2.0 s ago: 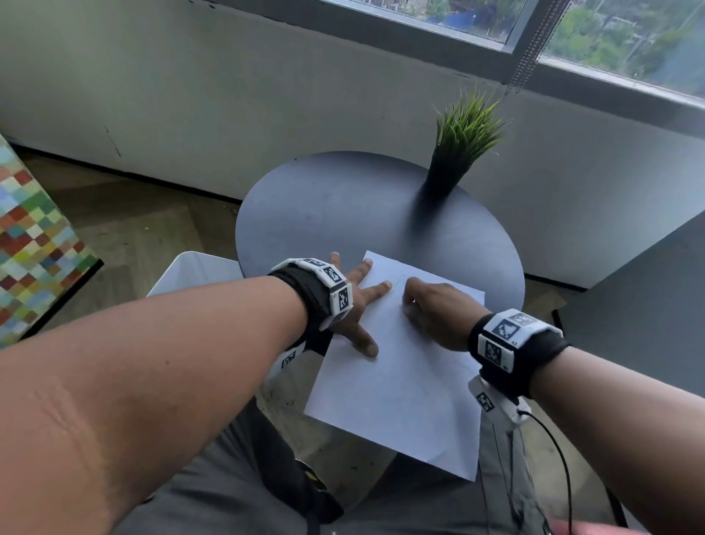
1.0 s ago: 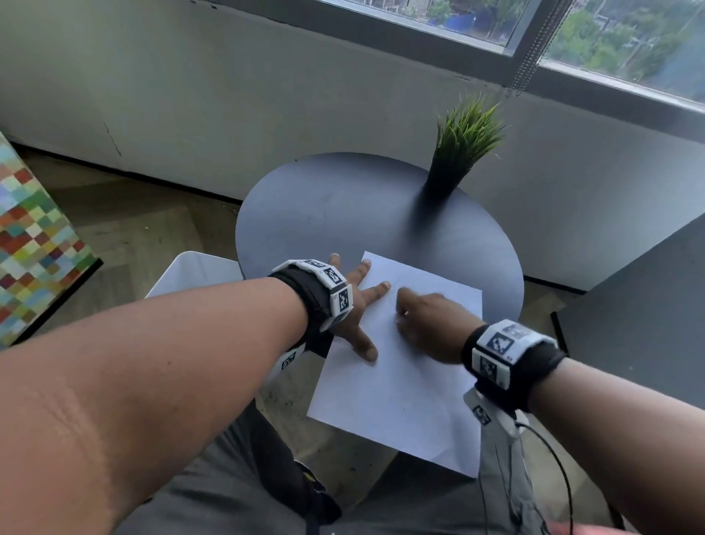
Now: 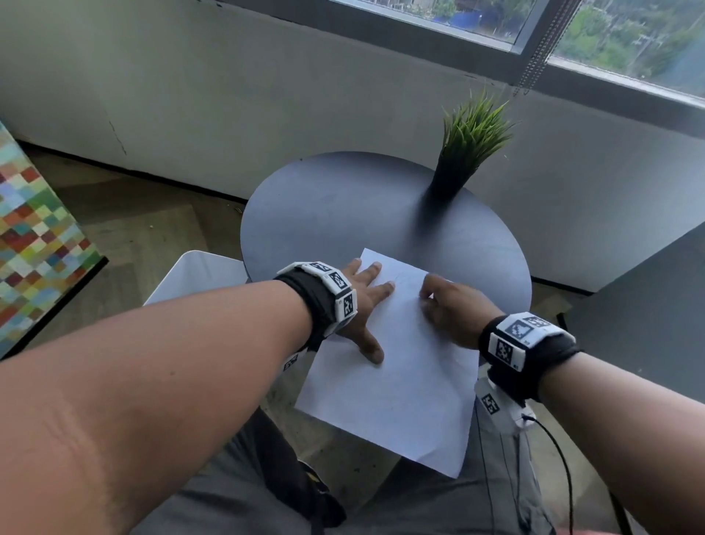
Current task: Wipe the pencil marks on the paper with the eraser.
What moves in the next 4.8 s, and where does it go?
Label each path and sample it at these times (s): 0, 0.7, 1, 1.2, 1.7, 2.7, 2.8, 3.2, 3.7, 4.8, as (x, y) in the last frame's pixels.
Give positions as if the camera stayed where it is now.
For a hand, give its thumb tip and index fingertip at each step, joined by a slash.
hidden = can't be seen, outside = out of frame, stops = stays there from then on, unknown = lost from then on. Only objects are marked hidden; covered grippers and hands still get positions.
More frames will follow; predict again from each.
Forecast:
white sheet of paper: (393, 363) (394, 362) (394, 362) (393, 364) (394, 363) (380, 357) stops
right hand: (426, 302)/(425, 299) (419, 312)/(420, 307) (423, 312)/(428, 308) (397, 349)/(400, 346) (430, 309)/(434, 308) (408, 312)/(413, 310) (405, 312)/(411, 310) (393, 341)/(400, 338) (417, 316)/(422, 312) (436, 310)/(442, 310)

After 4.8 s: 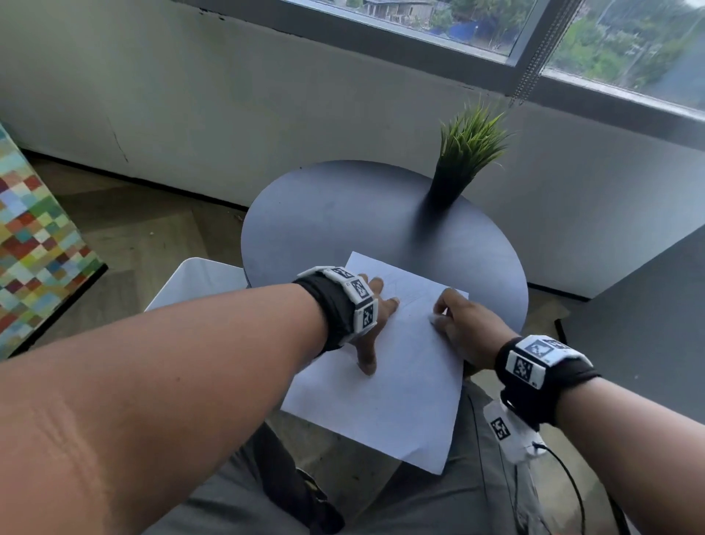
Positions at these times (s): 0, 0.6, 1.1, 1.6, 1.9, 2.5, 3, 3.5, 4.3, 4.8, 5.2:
white sheet of paper: (379, 362) (372, 357) (355, 350) (356, 350) (356, 349) (358, 348) (361, 347) (360, 348) (359, 344) (356, 335) (358, 329)
left hand: (369, 373)/(395, 295) (363, 376)/(389, 291) (346, 369)/(382, 293) (345, 369)/(382, 294) (347, 370)/(385, 297) (372, 369)/(382, 300) (365, 368)/(384, 292) (365, 367)/(383, 291) (357, 367)/(385, 292) (351, 369)/(379, 291) (355, 367)/(377, 287)
right hand: (434, 317)/(440, 317) (398, 339)/(402, 331) (365, 353)/(367, 344) (403, 316)/(408, 311) (398, 331)/(399, 323) (411, 313)/(420, 314) (408, 326)/(417, 320) (378, 353)/(384, 346) (399, 343)/(405, 336) (403, 316)/(410, 313) (403, 313)/(411, 307)

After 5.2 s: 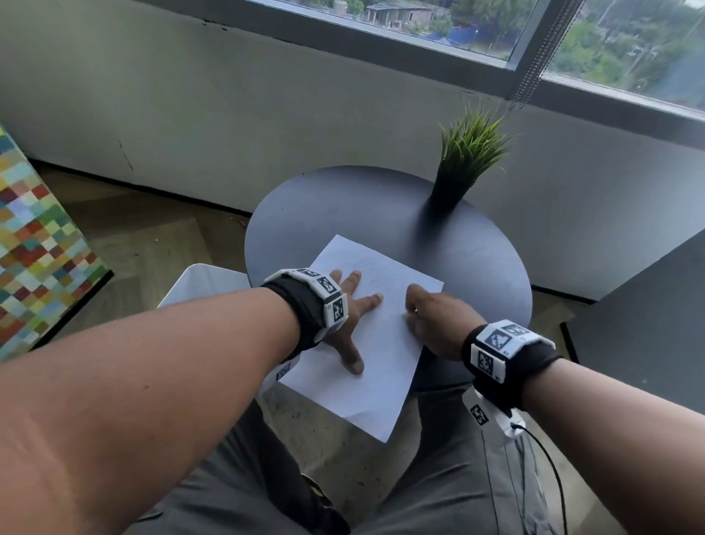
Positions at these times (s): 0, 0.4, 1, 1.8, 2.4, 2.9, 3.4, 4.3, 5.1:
white sheet of paper: (361, 334) (361, 334) (362, 334) (361, 334) (361, 334) (364, 327) (364, 329) (364, 328) (338, 351)
small white eraser: hidden hidden hidden hidden hidden (411, 314) hidden hidden (401, 328)
left hand: (359, 372)/(380, 291) (359, 373)/(379, 291) (359, 372)/(382, 293) (358, 374)/(382, 293) (359, 372)/(383, 293) (366, 364)/(386, 301) (360, 379)/(385, 302) (361, 382)/(397, 309) (359, 382)/(379, 295)
right hand: (407, 318)/(414, 311) (397, 330)/(404, 323) (409, 327)/(419, 322) (404, 331)/(413, 325) (398, 322)/(405, 318) (413, 314)/(421, 309) (387, 341)/(387, 330) (403, 341)/(409, 334) (400, 328)/(409, 323)

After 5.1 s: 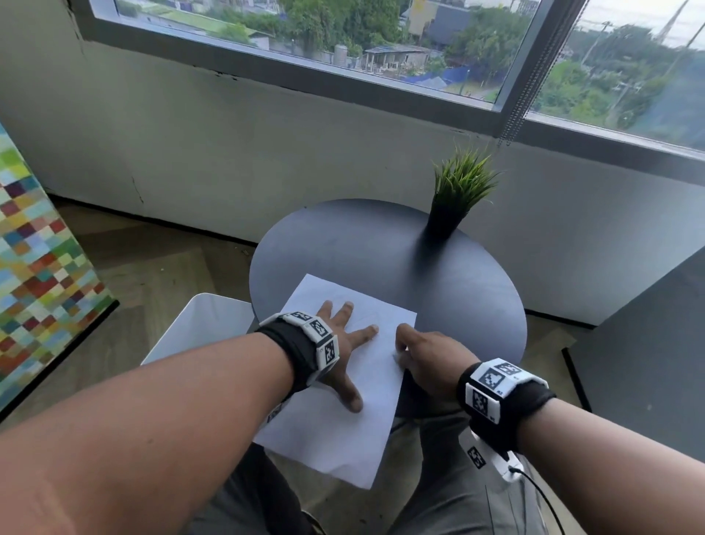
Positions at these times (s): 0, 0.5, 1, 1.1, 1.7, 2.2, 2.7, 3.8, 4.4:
white sheet of paper: (338, 378) (337, 376) (338, 376) (339, 377) (341, 385) (351, 390) (352, 397) (357, 397) (363, 400)
small white eraser: (399, 355) (398, 351) (398, 347) (398, 347) (385, 350) (400, 340) hidden (388, 343) hidden
left hand: (358, 409)/(377, 323) (354, 407)/(378, 322) (355, 407)/(378, 322) (358, 407)/(378, 322) (369, 399)/(372, 318) (363, 399)/(376, 324) (356, 399)/(378, 316) (359, 394)/(366, 313) (365, 397)/(372, 317)
right hand: (398, 355)/(407, 350) (379, 377)/(380, 364) (376, 379)/(376, 364) (400, 347)/(403, 342) (388, 352)/(392, 345) (402, 339)/(407, 337) (378, 382)/(375, 373) (389, 343)/(396, 340) (371, 364)/(366, 349)

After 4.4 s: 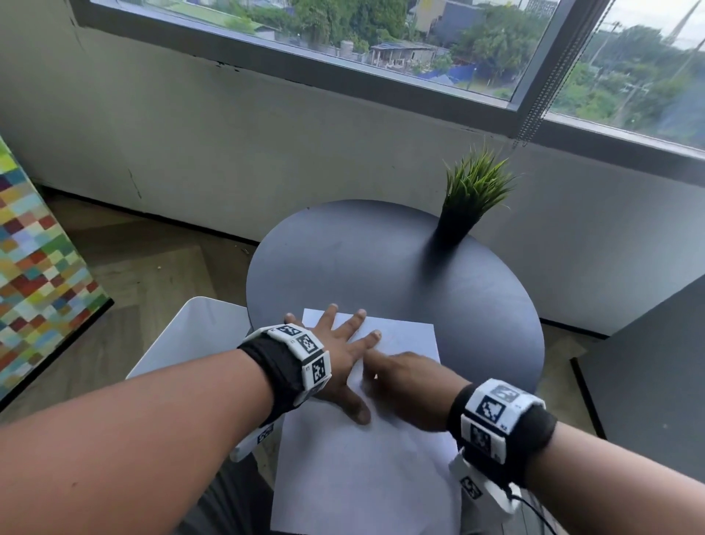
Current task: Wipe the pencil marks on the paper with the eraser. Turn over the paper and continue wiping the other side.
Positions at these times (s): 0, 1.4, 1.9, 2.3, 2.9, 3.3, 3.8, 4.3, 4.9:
white sheet of paper: (368, 425) (369, 426) (372, 424) (377, 422) (375, 420) (351, 427) (363, 342) (404, 239) (404, 249)
small white eraser: hidden hidden hidden hidden (452, 337) (464, 344) stops
left hand: (370, 422)/(378, 330) (371, 423)/(378, 330) (358, 419)/(367, 327) (362, 420)/(367, 327) (349, 394)/(345, 322) (291, 367)/(277, 393) (354, 279)/(342, 274) (322, 225)/(312, 228) (340, 239)/(337, 235)
right hand: (378, 385)/(372, 367) (380, 356)/(385, 353) (355, 397)/(351, 372) (370, 372)/(367, 356) (453, 338)/(457, 331) (412, 407)/(411, 371) (445, 333)/(459, 293) (494, 265)/(486, 264) (476, 302)/(503, 316)

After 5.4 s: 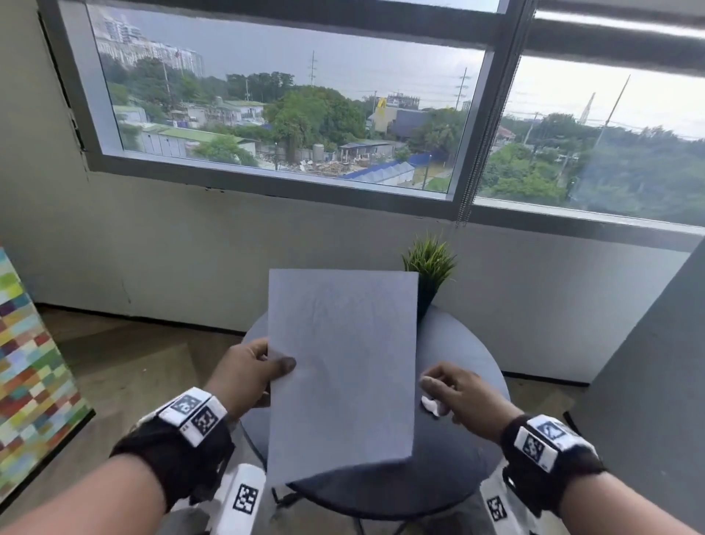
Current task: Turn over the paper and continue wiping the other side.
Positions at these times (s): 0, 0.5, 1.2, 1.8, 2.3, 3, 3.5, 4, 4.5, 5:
white sheet of paper: (343, 372) (349, 444) (375, 494) (370, 494) (367, 494) (371, 496) (372, 501) stops
small white eraser: (431, 405) (396, 410) (346, 418) (332, 410) (313, 440) (320, 436) (343, 405) (342, 428) (345, 411) (326, 469)
left hand: (293, 364)/(294, 357) (294, 407)/(275, 364) (330, 456)/(319, 397) (336, 479)/(321, 400) (334, 477)/(322, 400) (337, 479)/(325, 400) (336, 481)/(325, 401) (337, 488)/(326, 401) (337, 494)/(332, 404) (339, 495)/(333, 404)
right hand: (424, 382)/(427, 388) (438, 392)/(433, 395) (349, 415)/(347, 415) (337, 407)/(341, 405) (322, 440)/(326, 437) (328, 435)/(332, 429) (348, 403)/(354, 401) (348, 428)/(348, 425) (348, 409)/(354, 404) (336, 468)/(336, 460)

